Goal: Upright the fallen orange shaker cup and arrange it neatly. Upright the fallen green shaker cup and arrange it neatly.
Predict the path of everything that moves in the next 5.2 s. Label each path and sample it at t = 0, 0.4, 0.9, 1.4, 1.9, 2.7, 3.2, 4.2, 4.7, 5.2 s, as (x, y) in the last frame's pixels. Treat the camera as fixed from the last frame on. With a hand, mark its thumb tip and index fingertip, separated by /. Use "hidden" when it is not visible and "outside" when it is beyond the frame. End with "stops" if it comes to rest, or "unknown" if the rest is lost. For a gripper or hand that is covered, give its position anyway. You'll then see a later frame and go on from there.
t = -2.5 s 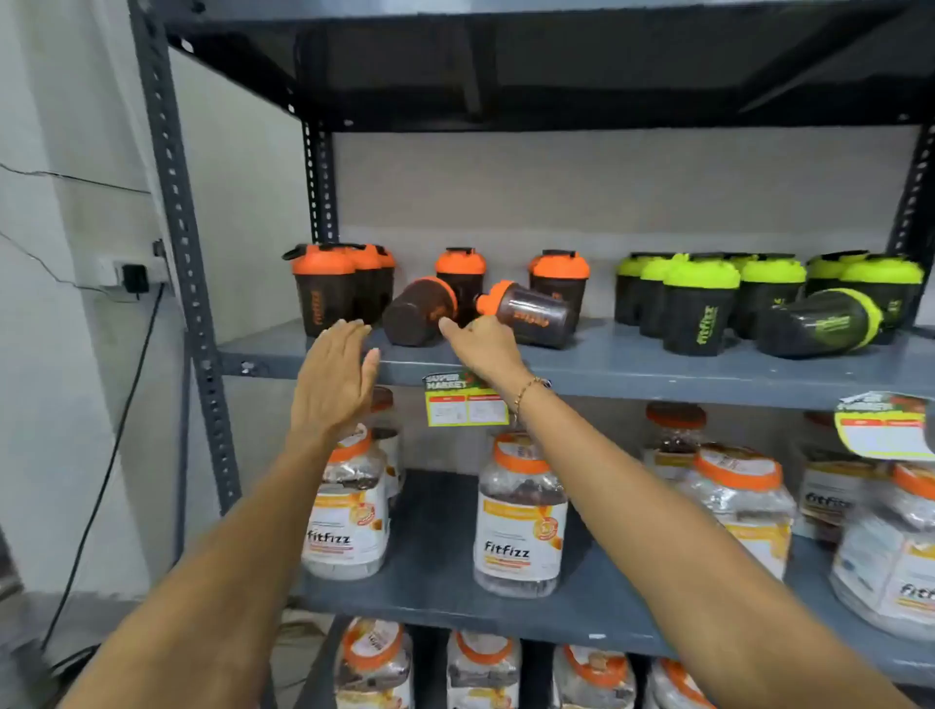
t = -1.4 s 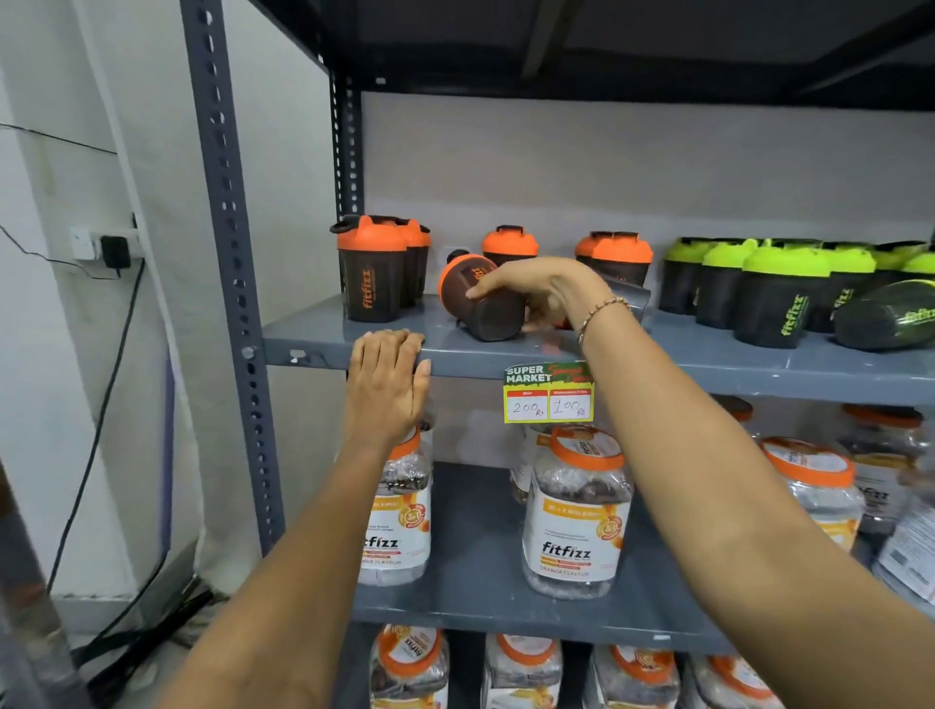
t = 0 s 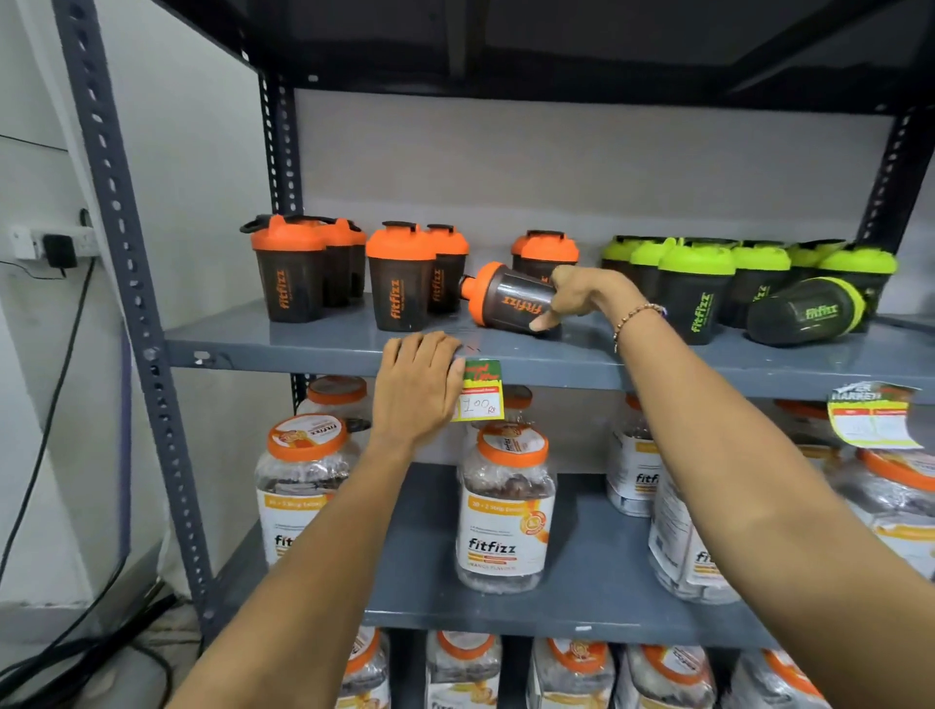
orange-lidded black shaker cup: (511, 300) (529, 257) (539, 281) stops
green-lidded black shaker cup: (805, 311) (805, 311) (805, 311) (805, 311) (805, 311) (803, 309) (865, 301) (852, 298) stops
left hand: (456, 358)/(447, 350) (457, 358)/(442, 349) (457, 359)/(444, 350) (462, 357)/(457, 354) (695, 369)/(675, 370) (738, 379)/(707, 364) (742, 381)/(711, 365) (791, 372)/(758, 370) stops
right hand: (529, 325)/(554, 297) (531, 293)/(525, 290) (508, 333)/(532, 310) (564, 304)/(582, 309) (850, 325)/(850, 343) (800, 283)/(849, 302) (834, 337)/(907, 316) outside outside outside

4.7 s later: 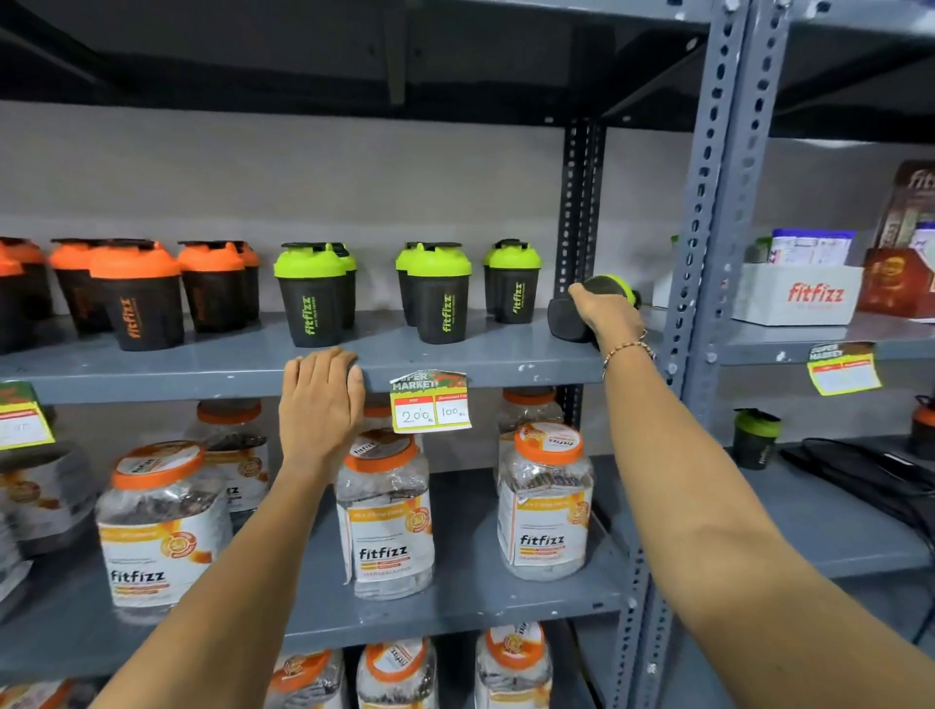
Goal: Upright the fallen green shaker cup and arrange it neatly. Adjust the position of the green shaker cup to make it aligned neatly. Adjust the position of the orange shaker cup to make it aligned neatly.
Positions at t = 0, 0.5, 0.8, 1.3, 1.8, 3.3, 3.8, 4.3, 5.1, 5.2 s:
orange-lidded black shaker cup: (9, 300) (9, 300) (9, 300) (9, 300) (9, 300) (9, 300) (9, 300) (9, 300) outside outside
green-lidded black shaker cup: (440, 294) (440, 294) (440, 294) (440, 294) (441, 290) (422, 292) (420, 292) (429, 293) stops
green-lidded black shaker cup: (587, 308) (569, 284) (557, 286) (552, 287) (551, 288) (539, 293) stops
left hand: (351, 367)/(347, 364) (352, 370)/(347, 364) (354, 370)/(346, 364) (353, 366)/(348, 361) (463, 312)/(408, 292) (337, 309)/(256, 274) (326, 328)/(285, 316) (240, 318)/(225, 312) (5, 328)/outside (4, 322)/outside
right hand: (577, 280)/(604, 313) (543, 303)/(582, 314) (537, 306)/(569, 313) (522, 323)/(570, 314) (525, 323)/(585, 304) (427, 301)/(478, 289) (396, 334)/(446, 305) (335, 308)/(338, 305) (88, 332)/(179, 302) (94, 331)/(178, 302)

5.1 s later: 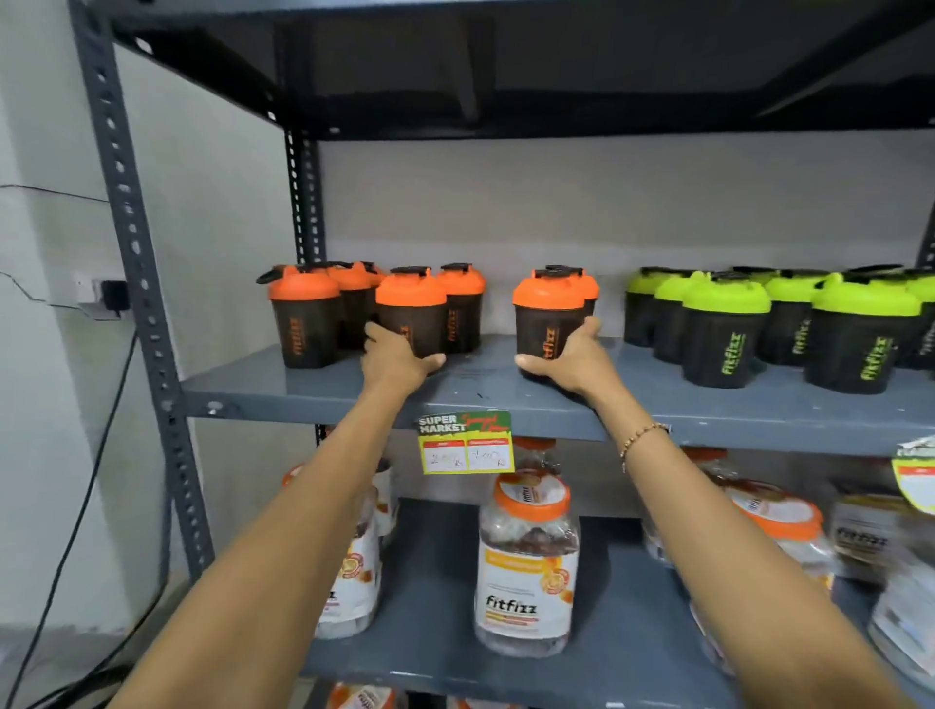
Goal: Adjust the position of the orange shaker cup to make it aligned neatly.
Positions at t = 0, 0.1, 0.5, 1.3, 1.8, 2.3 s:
orange-lidded black shaker cup: (412, 314) (411, 315) (442, 316) stops
orange-lidded black shaker cup: (549, 320) (548, 321) (575, 321) stops
left hand: (442, 353)/(373, 327) (439, 347)/(376, 328) (467, 346)/(410, 326) (422, 333)/(350, 313) (342, 355)/(283, 334) (330, 351)/(276, 336)
right hand: (513, 360)/(574, 332) (515, 360)/(573, 332) (546, 364)/(600, 339) (532, 342)/(565, 331) (422, 363)/(473, 336) (427, 363)/(476, 338)

